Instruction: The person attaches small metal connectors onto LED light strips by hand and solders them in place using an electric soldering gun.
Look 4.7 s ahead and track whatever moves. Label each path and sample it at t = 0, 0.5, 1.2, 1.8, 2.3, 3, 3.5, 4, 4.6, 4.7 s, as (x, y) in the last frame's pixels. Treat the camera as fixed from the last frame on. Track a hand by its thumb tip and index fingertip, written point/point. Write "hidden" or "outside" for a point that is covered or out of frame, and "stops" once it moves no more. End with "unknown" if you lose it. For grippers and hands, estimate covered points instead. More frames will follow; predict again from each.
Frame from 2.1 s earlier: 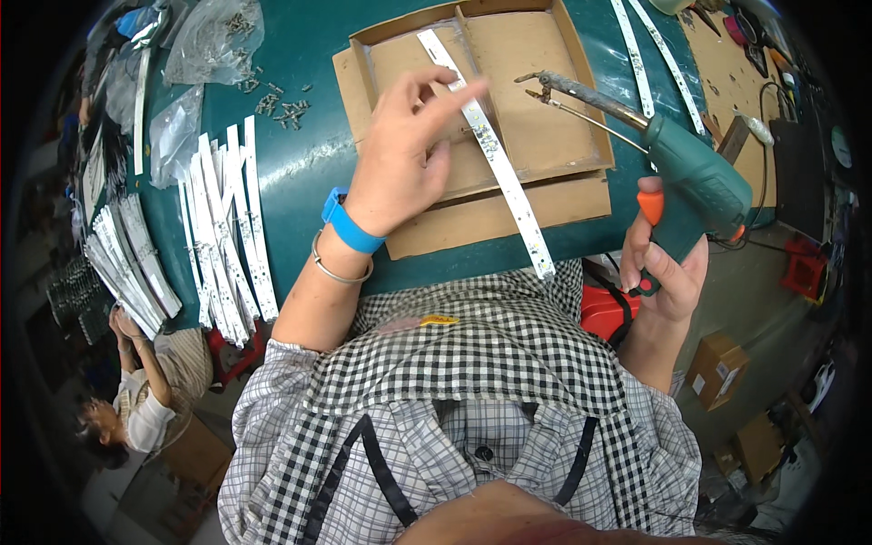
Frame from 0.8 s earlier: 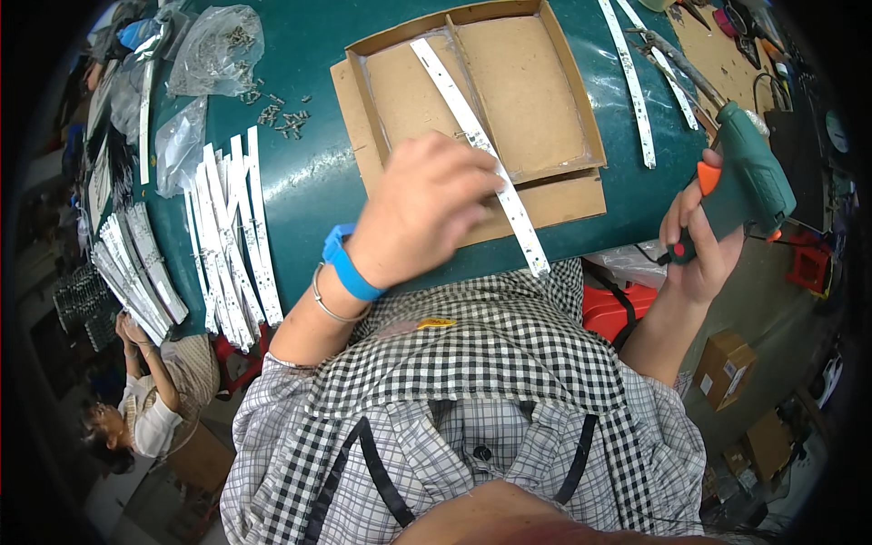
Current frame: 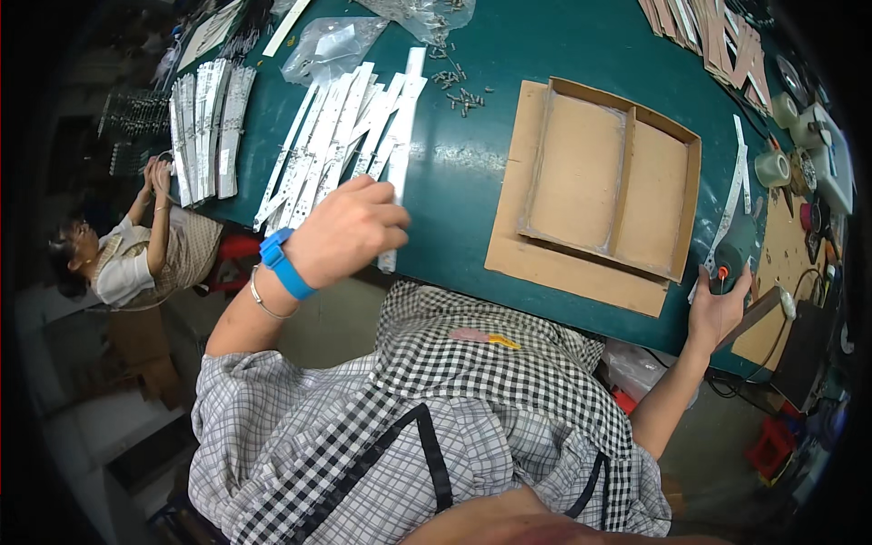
green soldering gun: (728, 259) (759, 298) (686, 279) (688, 253) (681, 256) (688, 251) (703, 290) (704, 303) (690, 315) (691, 316)
white LED strip: (401, 157) (391, 138) hidden hidden hidden hidden hidden hidden hidden hidden
white LED strip: (733, 198) (684, 226) (616, 226) stops
small metal connector: hidden hidden (543, 124) (617, 258) (608, 268) (595, 224) (590, 203) stops
left hand: (386, 245)/(396, 238) (395, 186)/(409, 180) (538, 124)/(534, 119) (613, 261)/(611, 250) (597, 274)/(601, 263) (583, 226)/(586, 218) (583, 198)/(589, 190) (580, 205)/(591, 202) stops
right hand: (709, 266)/(742, 259) (677, 304)/(730, 278) (623, 291)/(658, 269) (622, 267)/(646, 249) (617, 272)/(652, 242) (630, 262)/(663, 227) (649, 302)/(677, 269) (658, 327)/(682, 291) (648, 351)/(661, 319) (648, 350)/(663, 318)

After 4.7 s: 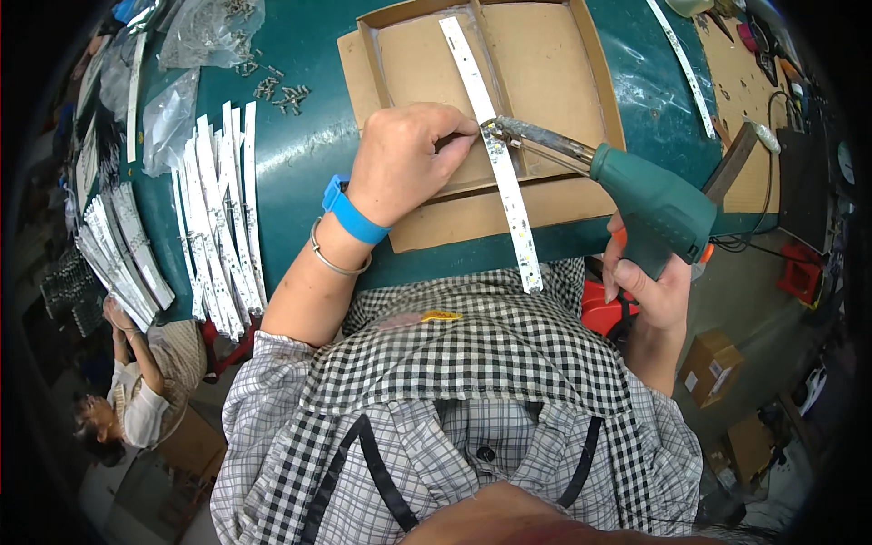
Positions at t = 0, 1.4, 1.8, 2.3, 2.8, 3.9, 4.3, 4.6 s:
green soldering gun: (654, 204) (696, 74) (707, 86) (704, 145) (601, 181) (654, 157) (626, 126) (625, 127)
white LED strip: (497, 153) (478, 141) (239, 207) (248, 221) hidden hidden hidden hidden
white LED strip: (681, 56) (662, 23) (647, 17) (519, 118) (467, 144) (480, 144) stops
small metal connector: hidden hidden hidden hidden hidden (399, 79) (510, 174) (509, 182)
left hand: (467, 136)/(471, 126) (483, 273)/(508, 248) (283, 279)/(288, 263) (261, 280)/(270, 274) (304, 94)/(296, 82) (383, 81)/(397, 71) (491, 174)/(490, 157) (501, 192)/(497, 170)
right hand: (616, 266)/(621, 219) (699, 99)/(728, 79) (698, 101)/(724, 82) (613, 202)/(656, 141) (534, 220)/(567, 181) (564, 197)/(598, 156) (535, 186)/(552, 149) (520, 195)/(565, 121)

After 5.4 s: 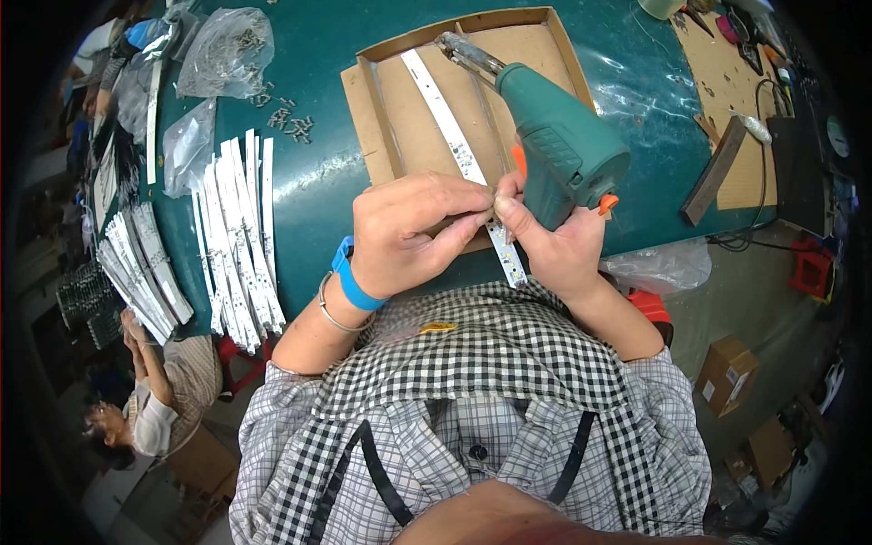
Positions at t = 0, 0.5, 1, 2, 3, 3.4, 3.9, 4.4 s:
green soldering gun: (561, 136) (592, 140) (597, 144) (587, 160) (625, 194) (652, 189) (686, 162) (664, 152)
white LED strip: (467, 159) (467, 159) (467, 159) (467, 159) (467, 159) (467, 159) (467, 159) (426, 179)
small metal connector: (493, 203) (450, 146) (452, 149) (458, 155) (459, 151) (459, 151) (453, 148) hidden
left hand: (478, 212)/(481, 199) (439, 150)/(443, 143) (438, 155)/(445, 147) (446, 159)/(450, 152) (446, 157)/(448, 153) (445, 155)/(448, 152) (437, 177)/(445, 158) (456, 287)/(470, 264)
right hand: (501, 201)/(507, 189) (528, 191)/(534, 171) (534, 195)/(541, 174) (536, 218)/(551, 158) (592, 260)/(594, 220) (618, 255)/(619, 193) (654, 229)/(642, 165) (634, 204)/(626, 149)

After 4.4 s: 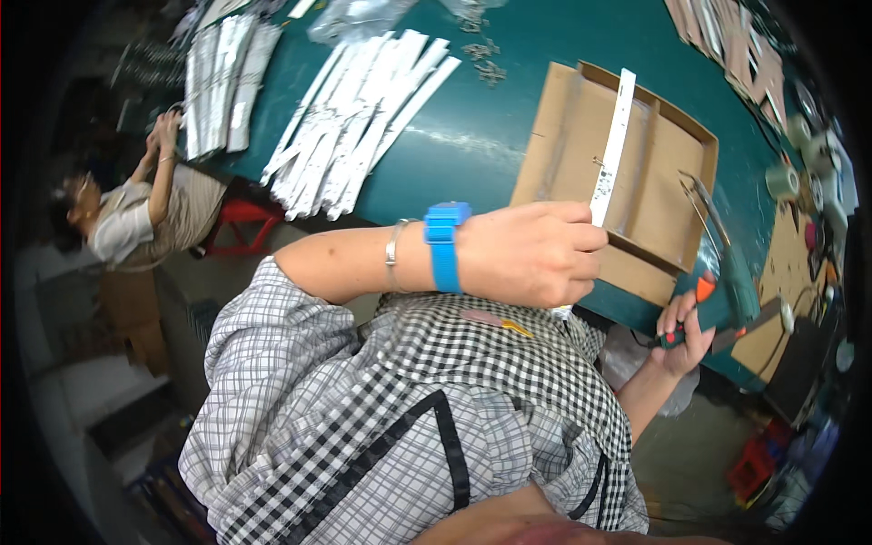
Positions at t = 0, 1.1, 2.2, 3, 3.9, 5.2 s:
green soldering gun: (733, 286) (740, 283) (741, 283) (755, 294) (766, 332) (759, 341)
white LED strip: (604, 188) (399, 136) hidden hidden hidden hidden
pile of white LED strips: (354, 125) (354, 125) (285, 106) (280, 95) outside outside
bundle of copper-backed LED strips: (695, 23) (695, 23) (695, 23) (695, 23) (706, 8) (691, 3)
left hand: (553, 284)/(579, 274) (342, 168)/(361, 162) (308, 111)/(335, 79) (315, 118)/(338, 94) (702, 44)/outside (709, 39)/(701, 26)
right hand: (696, 309)/(707, 269) (707, 303)/(719, 269) (709, 302)/(720, 270) (724, 314)/(735, 280) (745, 351)/(749, 308) (736, 361)/(741, 315)

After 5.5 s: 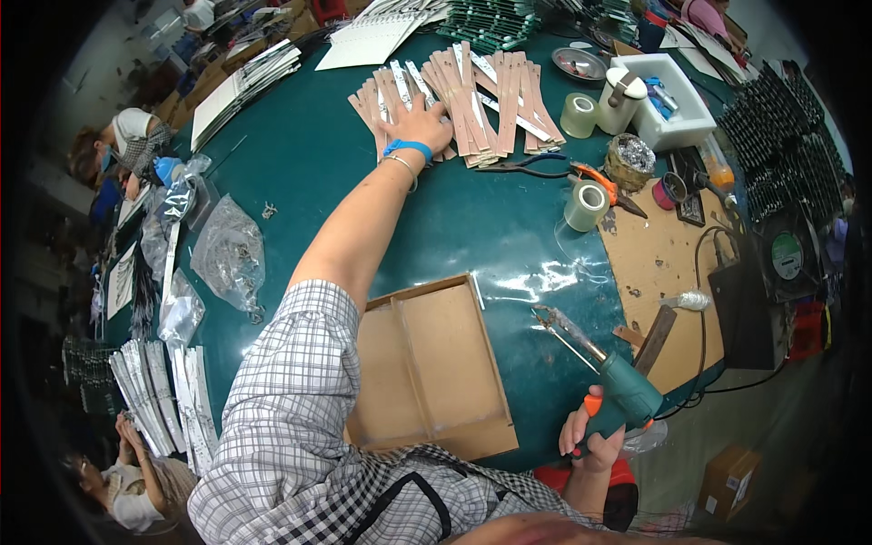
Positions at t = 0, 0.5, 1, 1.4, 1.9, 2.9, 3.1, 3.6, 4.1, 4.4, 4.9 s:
green soldering gun: (627, 390) (628, 389) (627, 390) (625, 386) (623, 383) (683, 454) (674, 424) (632, 366) (603, 489) (527, 446) (547, 462)
bundle of copper-backed LED strips: (398, 110) (396, 118) (366, 116) (342, 121) (309, 130) (550, 321) (545, 316) (521, 330) stops
white LED strip: hidden hidden hidden hidden hidden (557, 304) (552, 306) (551, 324) (438, 389) (396, 381) (387, 385)
left hand: (448, 125)/(442, 106) (420, 125)/(368, 98) (375, 140)/(344, 108) (351, 152)/(330, 138) (309, 164)/(294, 153) (519, 258)/(556, 261) (516, 253)/(559, 265) (426, 283)/(490, 265) (287, 396)/(279, 379) (320, 418)/(308, 397) (323, 414)/(317, 397)
right hand: (599, 437)/(595, 383) (599, 435)/(596, 382) (596, 436)/(596, 382) (592, 432)/(596, 378) (591, 430)/(594, 374) (649, 461)/(674, 426) (630, 427)/(662, 402) (597, 387)/(635, 369) (529, 469)/(574, 456) (472, 446)/(504, 432) (508, 458)/(529, 449)

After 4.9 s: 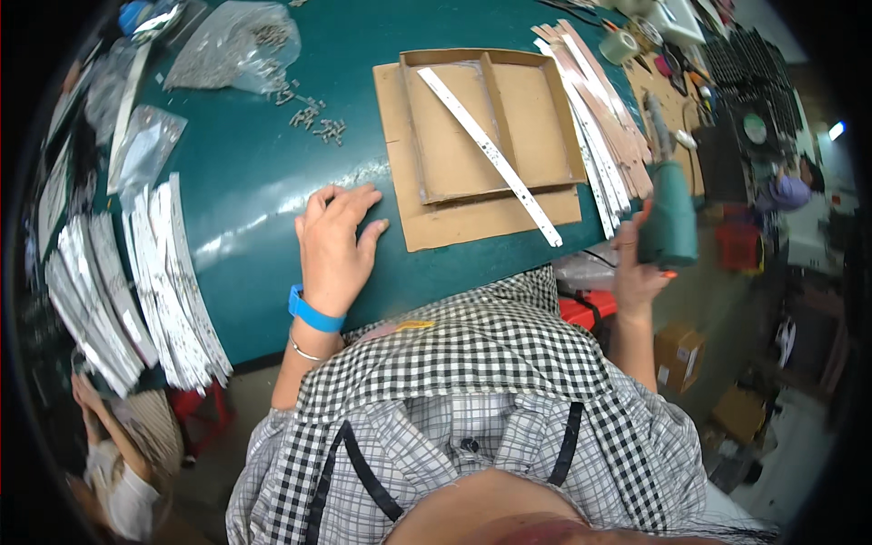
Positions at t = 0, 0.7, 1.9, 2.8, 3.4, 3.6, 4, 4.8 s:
green soldering gun: (669, 215) (654, 124) (608, 115) (568, 115) (610, 139) (618, 151) (626, 165) (610, 186)
small metal connector: hidden (338, 143) (385, 142) (514, 165) (472, 150) stops
left hand: (378, 226)/(376, 196) (346, 144)/(329, 143) (374, 148)/(378, 147) (510, 180)/(503, 162) (462, 153)/(464, 145) stops
right hand: (627, 224)/(646, 209) (615, 156)/(620, 121) (573, 162)/(576, 118) (525, 167)/(532, 141) (570, 186)/(577, 143) (578, 197)/(585, 160) (589, 215)/(592, 168) (589, 233)/(587, 201)

